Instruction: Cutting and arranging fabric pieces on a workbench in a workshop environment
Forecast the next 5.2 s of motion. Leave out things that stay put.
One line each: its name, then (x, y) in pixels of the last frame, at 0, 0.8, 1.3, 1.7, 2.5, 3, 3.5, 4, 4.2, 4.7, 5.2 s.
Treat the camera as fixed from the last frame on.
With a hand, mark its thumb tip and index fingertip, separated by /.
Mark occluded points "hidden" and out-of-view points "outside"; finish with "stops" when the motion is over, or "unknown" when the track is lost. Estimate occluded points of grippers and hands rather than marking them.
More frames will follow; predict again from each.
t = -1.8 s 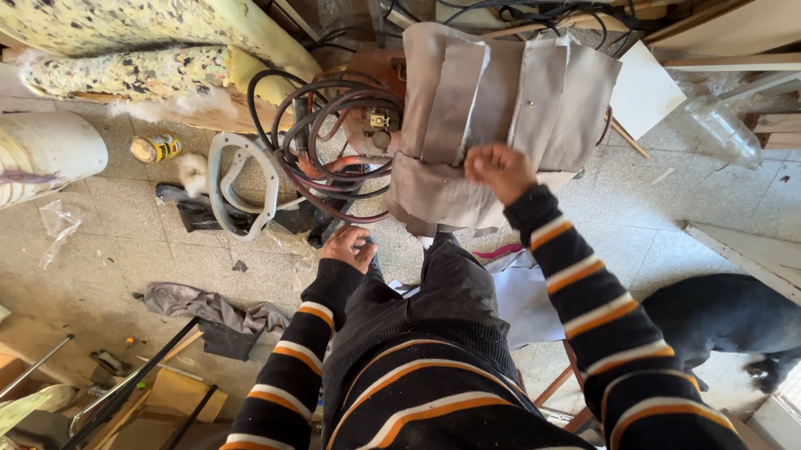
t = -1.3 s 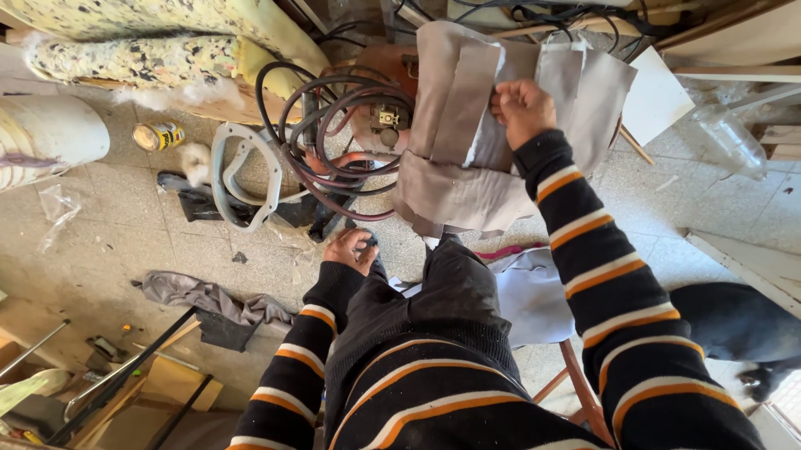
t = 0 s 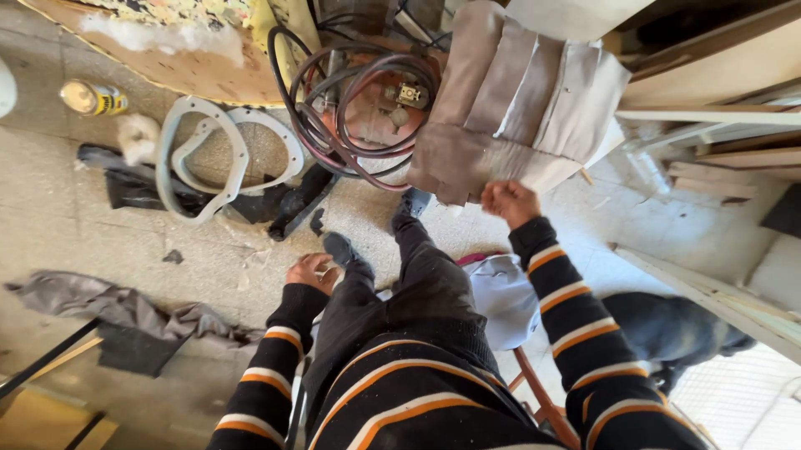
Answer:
long taupe fabric strip: (488, 166) (488, 166) (488, 166) (488, 166) (488, 166) (488, 166) (488, 166) (488, 166) (488, 166) (488, 166) (511, 168)
left hand: (338, 271)/(331, 258) (318, 307)/(310, 297) (319, 295)/(312, 285) (324, 292)/(316, 282) (337, 286)/(329, 280) (345, 271)/(336, 262) (351, 266)/(341, 256) (351, 265)/(342, 256) (350, 266)/(341, 258) (365, 250)/(358, 241) (506, 179)/(536, 143)
right hand: (494, 188)/(489, 186) (536, 112)/(523, 119) (496, 178)/(488, 182) (525, 137)/(510, 137) (552, 56)/(535, 65) (538, 87)/(526, 91) (498, 168)/(487, 175) (518, 132)/(506, 135) (515, 138)/(504, 142) (506, 163)/(510, 164) (510, 173)/(515, 169)

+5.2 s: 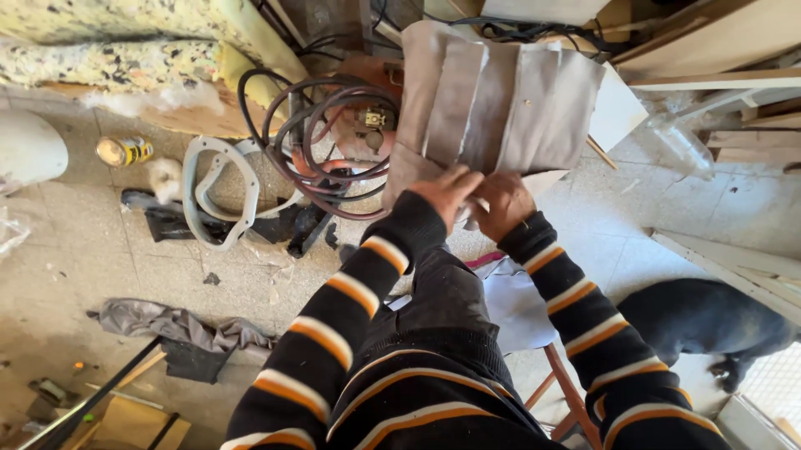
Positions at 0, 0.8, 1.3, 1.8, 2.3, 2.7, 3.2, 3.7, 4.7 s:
long taupe fabric strip: (473, 194) (472, 229) (326, 297) (222, 393) outside outside outside outside outside
large taupe fabric sheet: (183, 325) (183, 325) (183, 325) (183, 325) (183, 325) (183, 325) (183, 325) (193, 330) (215, 340)
left hand: (462, 210)/(485, 172) (367, 269)/(356, 267) (254, 378)/(250, 382) outside outside outside outside outside (285, 338)/(286, 341)
right hand: (466, 203)/(470, 198) (568, 215)/(568, 204) (372, 229)/(381, 219) (109, 344)/(120, 333) outside outside outside outside (247, 322)/(234, 311)

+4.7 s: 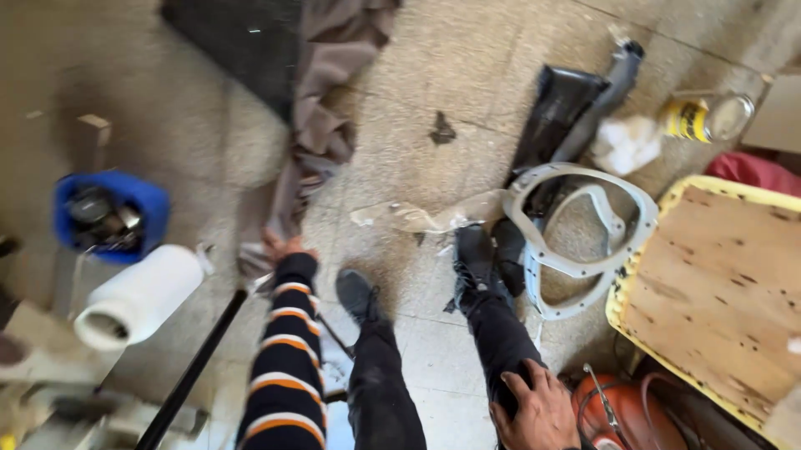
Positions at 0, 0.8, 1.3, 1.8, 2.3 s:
large taupe fabric sheet: (319, 119) (402, 364) outside outside outside
left hand: (316, 252)/(302, 241) outside unknown
right hand: (492, 408)/(504, 371) (505, 394)/(506, 366) outside unknown

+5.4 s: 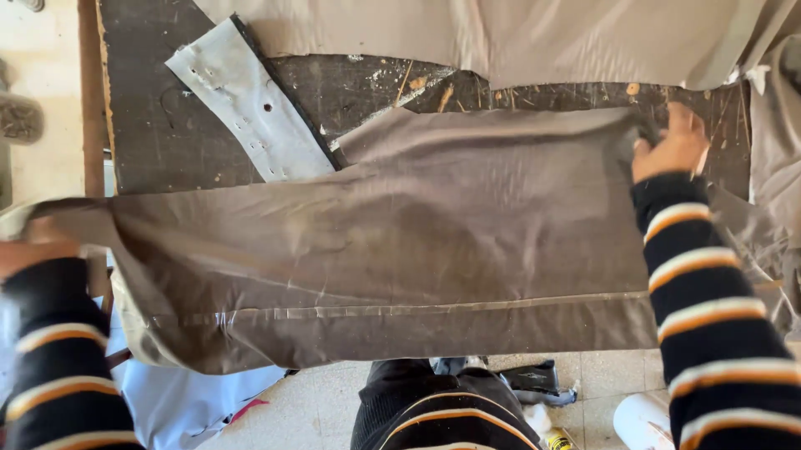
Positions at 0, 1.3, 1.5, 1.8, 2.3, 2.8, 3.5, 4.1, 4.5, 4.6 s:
large taupe fabric sheet: (413, 238) (451, 211) (448, 201) (451, 197) (437, 196) stops
black leather strip with grey backing: (323, 343) (323, 343) (323, 343) (323, 343) (323, 343) (323, 343) (337, 309) (333, 435) (459, 421) (491, 364)
left hand: (45, 220)/(6, 245) (406, 347)/(406, 361) (398, 326)/(398, 337) (404, 328)/(404, 340) (423, 434)/(410, 431) (402, 435)/(378, 432) (380, 412)/(378, 413) (377, 440)/(378, 418) (423, 428)/(409, 426) (418, 404)/(405, 399)
right hand: (641, 142)/(666, 105) (459, 389)/(459, 383) (447, 371)/(441, 352) (445, 341)/(445, 317) (470, 403)/(464, 391) (433, 353)/(429, 343) (391, 266)/(390, 260) outside/(358, 437) (492, 364)/(495, 366) (544, 303)/(554, 296)

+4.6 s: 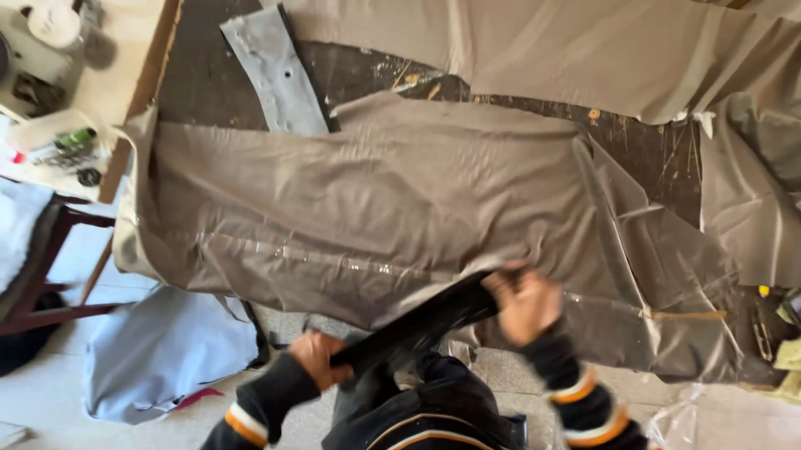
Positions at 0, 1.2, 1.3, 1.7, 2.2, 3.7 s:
large taupe fabric sheet: (425, 219) (432, 269) (429, 259) (422, 263) (436, 224) (437, 220)
black leather strip with grey backing: (419, 323) (488, 161) stops
left hand: (348, 372)/(336, 364) (358, 100)/(348, 94) (370, 116)/(354, 100) (425, 317)/(428, 312) (438, 228)/(435, 229) (422, 286)/(425, 254)
right hand: (484, 279)/(497, 277) (669, 163)/(678, 147) (648, 170)/(651, 157) (518, 302)/(513, 301) (443, 297)/(444, 279) (401, 360)/(416, 345)

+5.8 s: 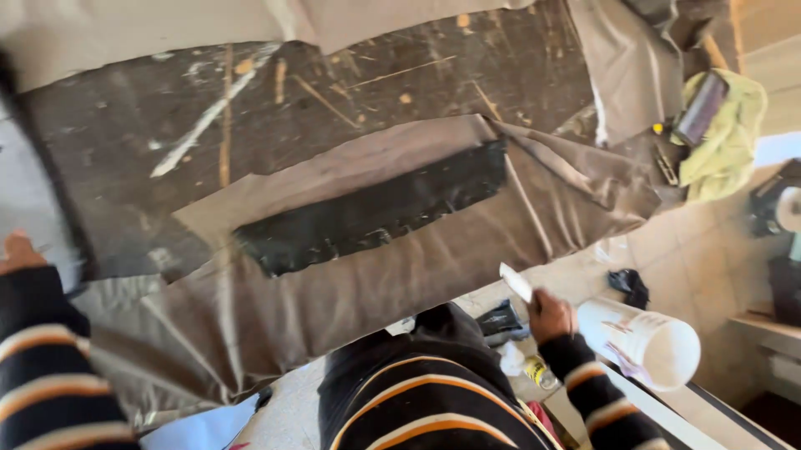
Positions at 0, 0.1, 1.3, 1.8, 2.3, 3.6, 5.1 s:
large taupe fabric sheet: (376, 275) (376, 275) (418, 258) (392, 257) stops
black leather strip with grey backing: (376, 207) (376, 207) (376, 207) (377, 197) (352, 199) stops
metal scissors: (523, 289) (547, 243) hidden (522, 139) (509, 127) (489, 133) (509, 239)
right hand: (531, 301)/(534, 303) (552, 255)/(563, 253) (544, 150)/(556, 145) (506, 164)/(499, 161) (490, 155)/(488, 156) (467, 155)/(480, 158) (529, 301)/(535, 284)

